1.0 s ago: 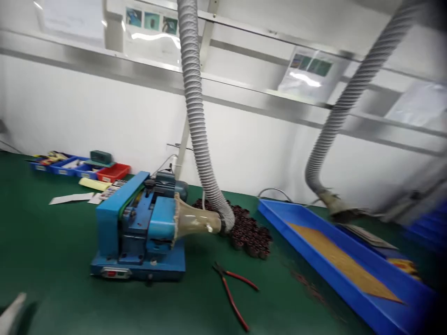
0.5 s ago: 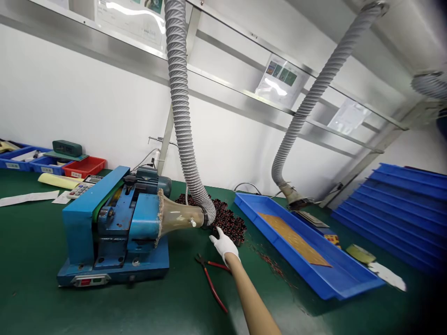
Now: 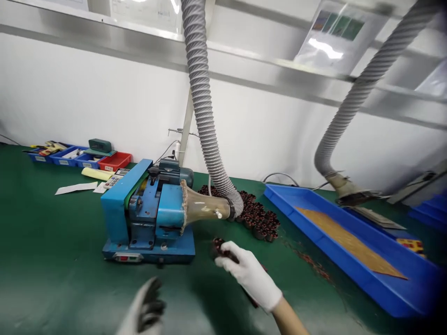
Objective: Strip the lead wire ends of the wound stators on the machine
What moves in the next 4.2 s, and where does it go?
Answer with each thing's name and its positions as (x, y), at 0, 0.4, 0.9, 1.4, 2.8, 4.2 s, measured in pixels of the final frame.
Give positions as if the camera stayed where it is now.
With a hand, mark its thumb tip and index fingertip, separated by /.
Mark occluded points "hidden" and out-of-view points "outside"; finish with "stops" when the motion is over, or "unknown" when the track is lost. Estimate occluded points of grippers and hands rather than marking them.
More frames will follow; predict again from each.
black stator with copper windings: (221, 248) (171, 304) (170, 287) (171, 241) (179, 286) (170, 277)
right hand: (220, 258)/(221, 258) (189, 287)/(180, 278) (189, 250)/(186, 245) (165, 236)/(168, 231) (181, 263)/(181, 256) (176, 259)/(172, 251)

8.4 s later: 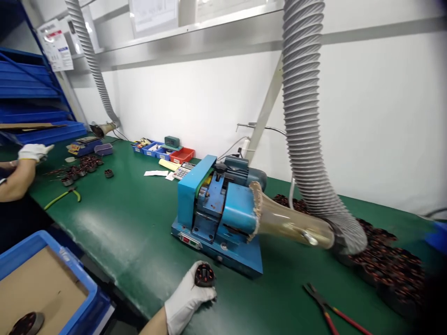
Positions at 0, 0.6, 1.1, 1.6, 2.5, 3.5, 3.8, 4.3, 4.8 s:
black stator with copper windings: (205, 275) (218, 289) outside (240, 301) (238, 260) (250, 309) (237, 282) (235, 243) (232, 257)
left hand: (216, 294)/(208, 267) (231, 321)/(225, 272) outside/(254, 316) (241, 307)/(242, 277) (240, 266)/(236, 248) (248, 318)/(251, 286) (245, 289)/(235, 260) (240, 242)/(231, 235) (243, 262)/(229, 247)

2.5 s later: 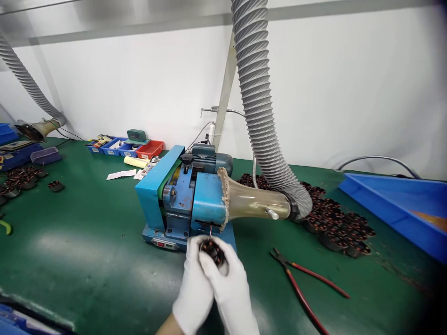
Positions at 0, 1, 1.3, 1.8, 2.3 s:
black stator with copper windings: (211, 253) (223, 311) (210, 282) (206, 237) (205, 252)
left hand: (214, 259)/(208, 240) (223, 318)/(224, 282) (219, 285)/(207, 257) (210, 235)/(201, 228) (215, 255)/(202, 241)
right hand: (203, 254)/(207, 240) (226, 282)/(223, 287) (226, 259)/(223, 249) (203, 231)/(204, 225) (201, 250)/(205, 239)

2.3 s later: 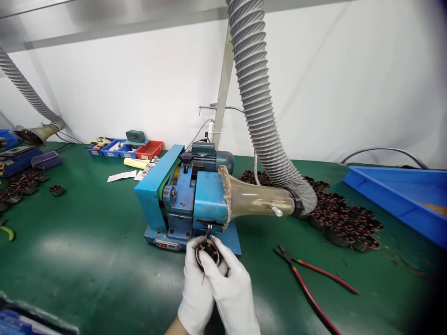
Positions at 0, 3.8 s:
left hand: (218, 257)/(204, 243) outside

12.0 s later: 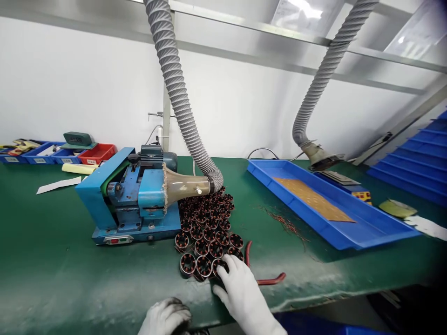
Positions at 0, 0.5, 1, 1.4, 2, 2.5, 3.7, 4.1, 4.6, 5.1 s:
black stator with copper windings: (220, 268) (176, 284) (163, 264) (157, 233) (156, 228) (156, 218) (156, 246) (156, 261) (152, 225) (153, 237)
left hand: outside/(192, 320) (189, 297)/(180, 257) (168, 268)/(161, 247) (154, 233)/(155, 225) (159, 226)/(157, 220) (160, 220)/(157, 210) unknown
right hand: (220, 290)/(216, 277) (183, 268)/(176, 262) (171, 224)/(168, 226) (152, 229)/(155, 221) (156, 221)/(153, 219) (157, 212)/(154, 212) (184, 224)/(180, 225) (166, 220)/(164, 221) (152, 221)/(150, 217) (154, 225)/(150, 224)

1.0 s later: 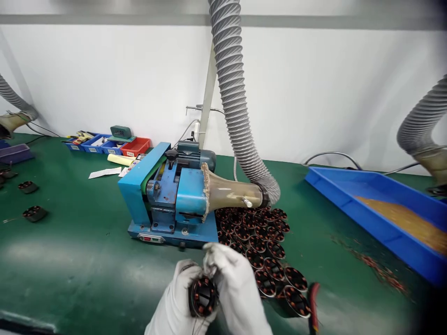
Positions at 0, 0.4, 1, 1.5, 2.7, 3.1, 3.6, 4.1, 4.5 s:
black stator with copper windings: (203, 296) (192, 245) (192, 239) (192, 228) (195, 268) (196, 291) (187, 234) (187, 249) (189, 228)
left hand: (206, 297)/(200, 269) (189, 243)/(190, 233) (195, 237)/(192, 228) (196, 230)/(193, 217) unknown
right hand: (216, 245)/(211, 245) (188, 241)/(191, 230) (194, 232)/(189, 228) (194, 222)/(190, 219) (237, 252)/(229, 250) (212, 241)/(207, 240) (188, 230)/(185, 224) (191, 236)/(185, 232) (192, 219)/(187, 218)

